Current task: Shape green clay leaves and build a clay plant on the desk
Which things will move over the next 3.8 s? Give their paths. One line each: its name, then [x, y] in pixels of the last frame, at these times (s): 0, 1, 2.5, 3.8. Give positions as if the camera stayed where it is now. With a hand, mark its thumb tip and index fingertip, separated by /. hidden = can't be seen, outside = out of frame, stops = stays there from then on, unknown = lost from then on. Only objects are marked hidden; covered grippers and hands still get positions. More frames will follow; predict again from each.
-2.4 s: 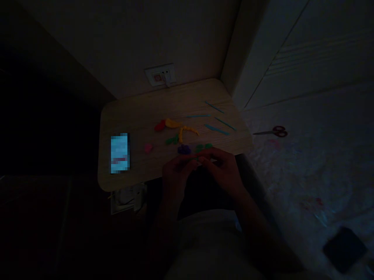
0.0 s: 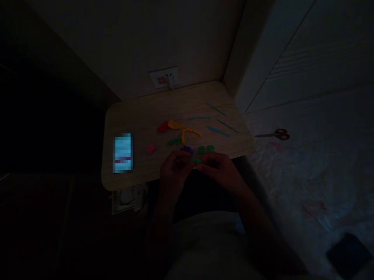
left hand: [197, 163]/[188, 157] [199, 166]/[193, 165] [201, 163]/[196, 160] [201, 162]/[195, 159]
right hand: [193, 166]/[199, 167] [200, 163]/[199, 162] [206, 160]/[205, 157] [201, 162]/[199, 159]

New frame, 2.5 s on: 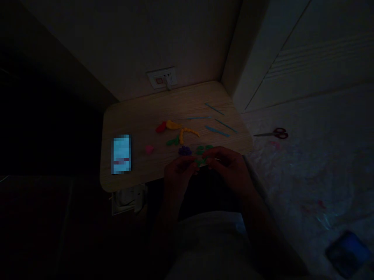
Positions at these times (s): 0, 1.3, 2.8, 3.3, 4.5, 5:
right hand: [205, 160]/[204, 157] [200, 162]/[198, 159] [199, 162]/[200, 166] [201, 160]/[201, 162] [198, 162]/[203, 167] [200, 163]/[203, 159]

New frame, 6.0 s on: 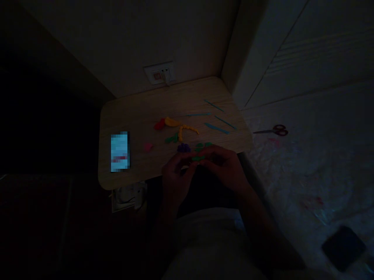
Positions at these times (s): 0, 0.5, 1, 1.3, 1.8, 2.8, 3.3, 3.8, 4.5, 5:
left hand: [198, 161]/[196, 156] [196, 160]/[195, 156] [195, 156]/[196, 156] [200, 161]/[196, 163] [200, 160]/[197, 164] [199, 161]/[196, 165] [198, 161]/[195, 162] stops

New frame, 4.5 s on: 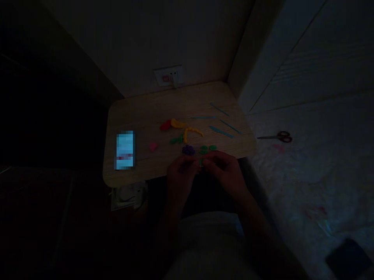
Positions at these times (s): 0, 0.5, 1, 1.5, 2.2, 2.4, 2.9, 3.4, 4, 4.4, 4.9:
green clay leaf: [201, 163] [202, 163] [202, 163] [201, 162] [201, 160] [201, 159] [202, 160] [211, 155] [203, 157] stops
left hand: [200, 162]/[197, 163] [202, 163]/[198, 163] [202, 163]/[200, 162] [197, 159]/[197, 157] [202, 162]/[198, 164] [203, 162]/[200, 159] [201, 162]/[197, 161] [187, 157]/[187, 160] [198, 169]/[201, 160] [195, 169]/[199, 161] [207, 177]/[207, 160]
right hand: [201, 161]/[202, 161] [203, 161]/[204, 161] [202, 162]/[204, 162] [203, 160]/[206, 163] [202, 162]/[205, 166] [200, 161]/[205, 167] [203, 159]/[205, 165] [214, 154]/[214, 159] [210, 156]/[210, 160] [219, 155]/[215, 155] [221, 163]/[215, 161]

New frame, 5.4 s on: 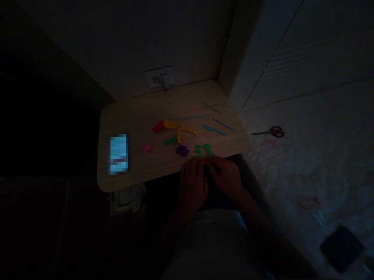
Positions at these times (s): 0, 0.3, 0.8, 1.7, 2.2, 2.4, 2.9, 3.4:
left hand: [204, 177]/[202, 160] [200, 177]/[201, 162] [197, 175]/[194, 160] [198, 176]/[198, 160] [199, 175]/[201, 159] [200, 175]/[202, 159] [199, 176]/[202, 160] [197, 177]/[200, 163]
right hand: [209, 164]/[202, 161] [208, 164]/[201, 159] [207, 165]/[199, 159] [208, 164]/[200, 157] [207, 165]/[202, 154] [207, 164]/[203, 153] [206, 165]/[204, 151] [211, 161]/[208, 151]

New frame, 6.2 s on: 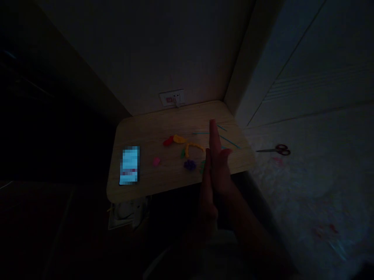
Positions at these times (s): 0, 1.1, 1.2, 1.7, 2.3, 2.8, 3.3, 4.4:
thin green clay strip: hidden [197, 167] [198, 169] [205, 169] [200, 172] [195, 171] [205, 165] hidden
green clay lump: [183, 153] [183, 153] [183, 153] [183, 153] [183, 153] [183, 153] [183, 153] [192, 162]
left hand: [224, 179]/[219, 167] [196, 167]/[194, 164] [195, 167]/[193, 165] [201, 172]/[197, 167] [199, 174]/[198, 169] [193, 174]/[189, 172] [183, 156]/[182, 156] [197, 165]/[196, 158]
right hand: [223, 156]/[210, 124] [197, 172]/[196, 168] [199, 172]/[196, 169] [205, 170]/[207, 166] [200, 172]/[201, 170] [196, 170]/[194, 172] [207, 161]/[207, 165] [196, 161]/[198, 162]

